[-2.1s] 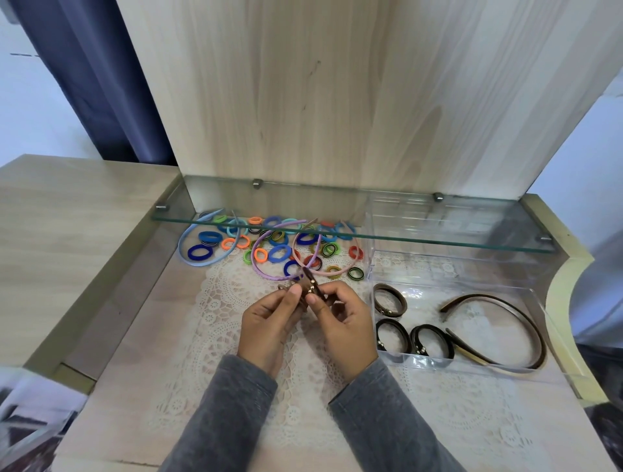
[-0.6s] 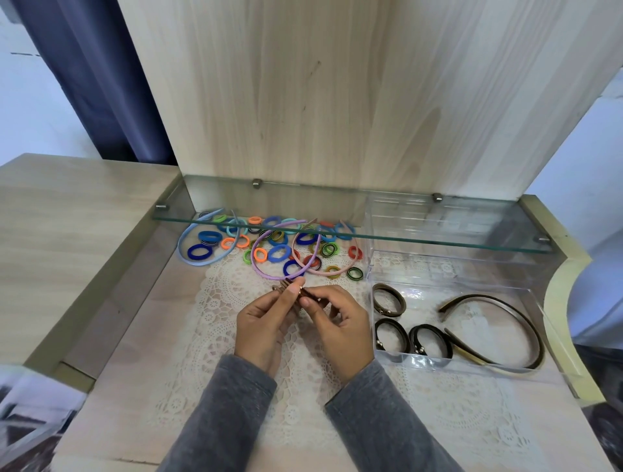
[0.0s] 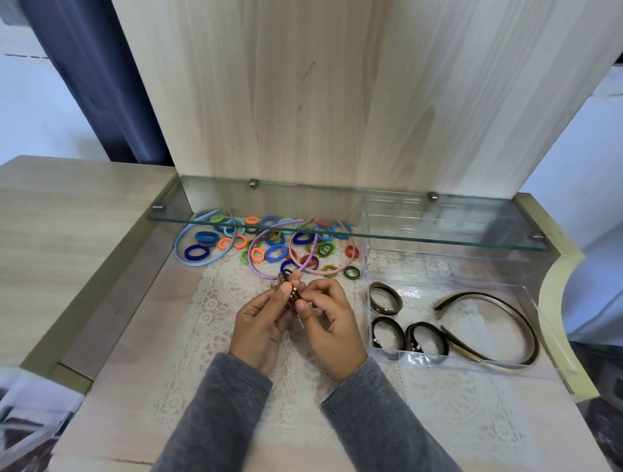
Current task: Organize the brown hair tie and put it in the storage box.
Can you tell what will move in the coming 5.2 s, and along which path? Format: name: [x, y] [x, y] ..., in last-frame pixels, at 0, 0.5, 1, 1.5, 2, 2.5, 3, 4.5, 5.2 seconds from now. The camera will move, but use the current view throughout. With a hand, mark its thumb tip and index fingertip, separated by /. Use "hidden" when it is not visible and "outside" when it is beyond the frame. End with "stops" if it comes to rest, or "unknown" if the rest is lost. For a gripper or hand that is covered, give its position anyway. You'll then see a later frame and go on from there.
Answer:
brown hair tie with gold clasp: [293, 291] [318, 282] [405, 282] [422, 294] [426, 298] [422, 302] [429, 303] [424, 303] [423, 304]
left hand: [288, 288]/[301, 281] [309, 281]/[322, 279] [397, 273]/[398, 284] [408, 282]/[395, 285] [410, 282]/[408, 273] [406, 273]/[404, 276] [413, 297]/[417, 303] [406, 298]/[406, 294] [405, 300]/[407, 294]
right hand: [297, 299]/[291, 295] [315, 300]/[316, 295] [420, 300]/[421, 300] [430, 327]/[430, 319] [428, 314]/[422, 311] [427, 308]/[416, 301] [458, 294]/[432, 288] [448, 304]/[420, 296] [453, 304]/[429, 287]

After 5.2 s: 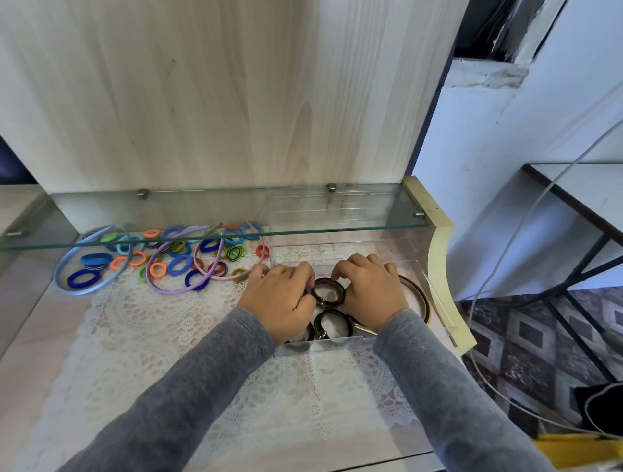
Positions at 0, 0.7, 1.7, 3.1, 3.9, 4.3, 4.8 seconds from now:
brown hair tie with gold clasp: [328, 292] [326, 292] [326, 292] [331, 272] stops
clear plastic drawer with brown accessories: [352, 309] [352, 309] [354, 313] [364, 295] [362, 296] stops
left hand: [306, 291]/[310, 285] [271, 304]/[281, 279] [288, 334]/[272, 286] [304, 325]/[275, 266] [303, 326]/[274, 267] [300, 319]/[270, 264] [300, 323]/[268, 266]
right hand: [355, 287]/[334, 274] [358, 291]/[339, 272] [409, 307]/[421, 286] [407, 325]/[442, 266] [407, 326]/[439, 267] [403, 320]/[436, 262] [404, 322]/[435, 266]

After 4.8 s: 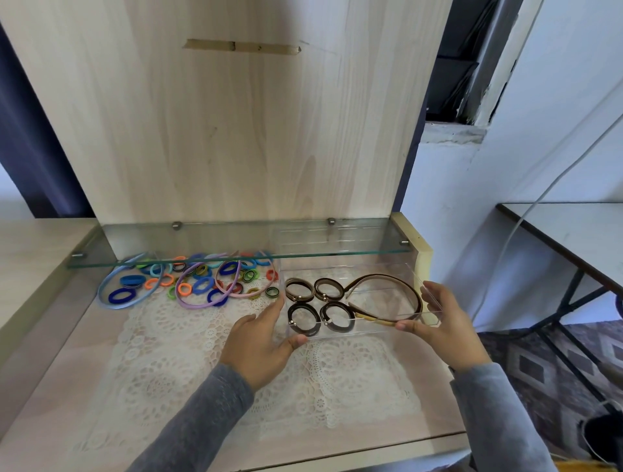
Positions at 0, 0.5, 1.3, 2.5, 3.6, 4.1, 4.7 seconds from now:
brown hair tie with gold clasp: [329, 289] [330, 290] [329, 289] [326, 278] [317, 244] stops
clear plastic drawer with brown accessories: [355, 303] [355, 303] [355, 303] [352, 292] [339, 256] stops
left hand: [307, 327]/[280, 281] [311, 337]/[288, 289] [313, 338]/[286, 295] [304, 321]/[285, 283] [294, 276]/[277, 277] [311, 294]/[307, 268] [308, 295]/[301, 265]
right hand: [393, 327]/[418, 282] [395, 330]/[417, 284] [399, 328]/[420, 323] [388, 314]/[412, 305] [370, 271]/[394, 260] [346, 293]/[352, 282] [343, 300]/[347, 288]

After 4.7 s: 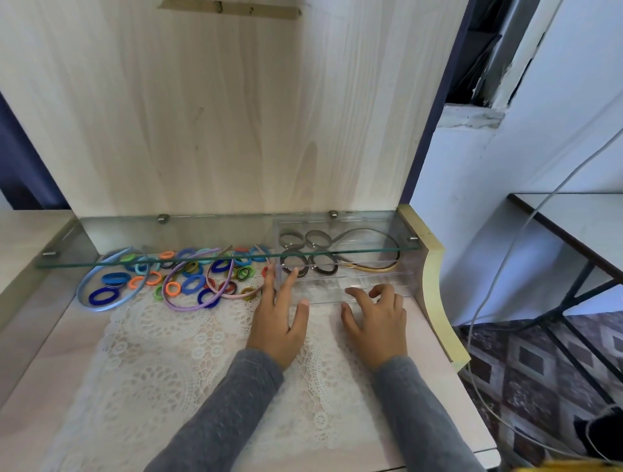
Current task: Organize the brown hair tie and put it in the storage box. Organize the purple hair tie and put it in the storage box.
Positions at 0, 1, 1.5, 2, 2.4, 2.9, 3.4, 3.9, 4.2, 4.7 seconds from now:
clear plastic drawer: [339, 287] [344, 304] [354, 324] [352, 327] [351, 325] [366, 321] stops
purple headband: [197, 282] [197, 282] [197, 282] [197, 282] [197, 282] [197, 282] [197, 282] [176, 319] [162, 315] [109, 321]
pink headband: [237, 274] [237, 274] [237, 274] [237, 274] [237, 274] [237, 274] [237, 274] [237, 293] [223, 298] [208, 282]
left hand: [307, 298]/[300, 265] [286, 312]/[276, 280] [288, 335]/[279, 300] [289, 336]/[281, 302] [289, 332]/[287, 301] [201, 319]/[191, 289] [177, 332]/[175, 310] [158, 348]/[170, 348] [138, 334]/[144, 333] [89, 304]/[105, 302]
right hand: [345, 303]/[349, 289] [397, 307]/[412, 284] [409, 324]/[418, 297] [403, 320]/[414, 300] [402, 318]/[411, 300] [268, 306]/[269, 289] [231, 333]/[232, 304] [238, 321]/[230, 304] [239, 304]/[229, 296] [230, 274]/[221, 276]

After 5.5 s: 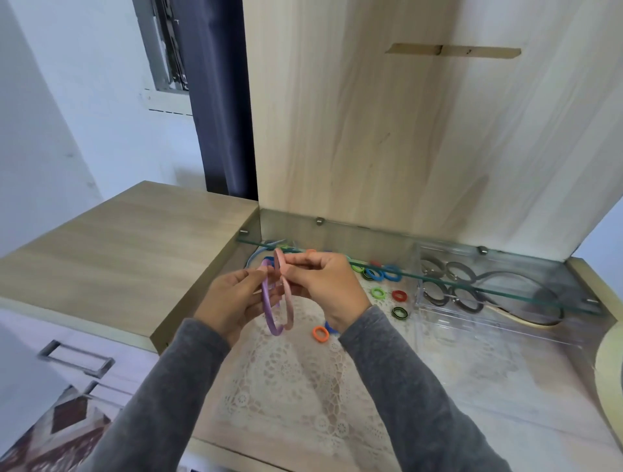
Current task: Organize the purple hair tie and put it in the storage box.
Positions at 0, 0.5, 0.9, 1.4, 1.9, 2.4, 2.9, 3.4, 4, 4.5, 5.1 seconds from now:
purple headband: [270, 298] [267, 307] [252, 303] [226, 305] [222, 306] [239, 298] [251, 299] [256, 299] [262, 291] [292, 297] [383, 288]
pink headband: [285, 290] [273, 304] [261, 301] [239, 304] [235, 305] [250, 297] [261, 297] [266, 295] [272, 288] [303, 298] [392, 294]
light blue headband: [265, 253] [265, 253] [265, 253] [265, 259] [261, 269] [267, 281] [271, 294] [277, 292] [282, 288] [312, 293] [397, 297]
left hand: [268, 269]/[280, 273] [262, 269]/[278, 279] [258, 269]/[268, 269] [239, 280]/[245, 270] [235, 280]/[242, 273] [245, 276]/[254, 267] [251, 279]/[260, 273] [238, 268]/[267, 272] [238, 259]/[275, 267] [291, 285]/[284, 275] [379, 281]/[389, 272]
right hand: [281, 267]/[276, 260] [264, 275]/[267, 271] [284, 260]/[279, 266] [258, 292]/[255, 280] [267, 282]/[261, 276] [263, 271]/[257, 266] [256, 277]/[269, 268] [262, 276]/[272, 272] [262, 282]/[282, 269] [297, 266]/[326, 247] [418, 248]/[448, 244]

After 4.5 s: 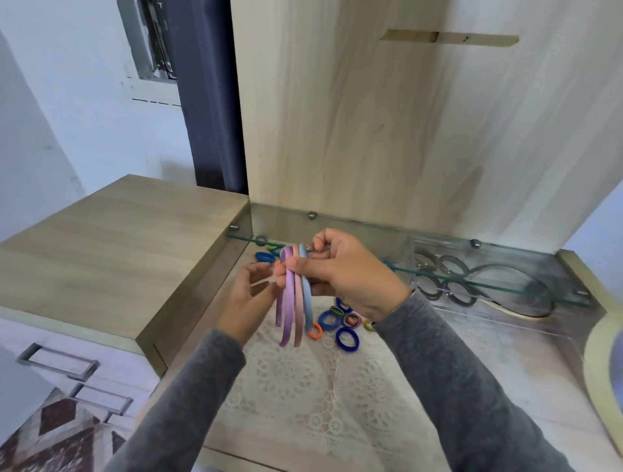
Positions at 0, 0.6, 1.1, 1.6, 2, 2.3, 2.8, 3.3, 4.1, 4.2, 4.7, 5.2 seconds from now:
purple headband: [286, 295] [376, 285] [465, 313] [486, 340] [479, 351] [480, 357] [478, 360] [479, 359] [481, 362] [481, 363] [485, 356] [486, 356]
pink headband: [297, 295] [390, 290] [473, 317] [489, 342] [481, 353] [481, 358] [479, 362] [480, 361] [482, 364] [482, 364] [485, 358] [487, 359]
light blue headband: [307, 289] [418, 294] [504, 321] [519, 344] [506, 354] [504, 361] [495, 362] [497, 361] [499, 365] [499, 365] [504, 361] [505, 363]
left hand: [285, 281]/[277, 271] [374, 276]/[385, 268] [438, 297]/[452, 291] [457, 312]/[465, 293] [451, 326]/[461, 315] [458, 333]/[465, 318] [455, 324]/[461, 315] [453, 326]/[464, 316] [455, 338]/[466, 329] [452, 336]/[466, 331] [460, 327]/[471, 320] [464, 331]/[473, 322]
right hand: [290, 263]/[320, 244] [415, 243]/[446, 239] [519, 292]/[555, 292] [539, 344]/[570, 343] [522, 353]/[525, 344] [518, 355]/[517, 348] [518, 359]/[511, 342] [514, 352]/[507, 338] [523, 360]/[512, 346] [522, 359]/[511, 346] [525, 352]/[517, 340] [526, 355]/[525, 345]

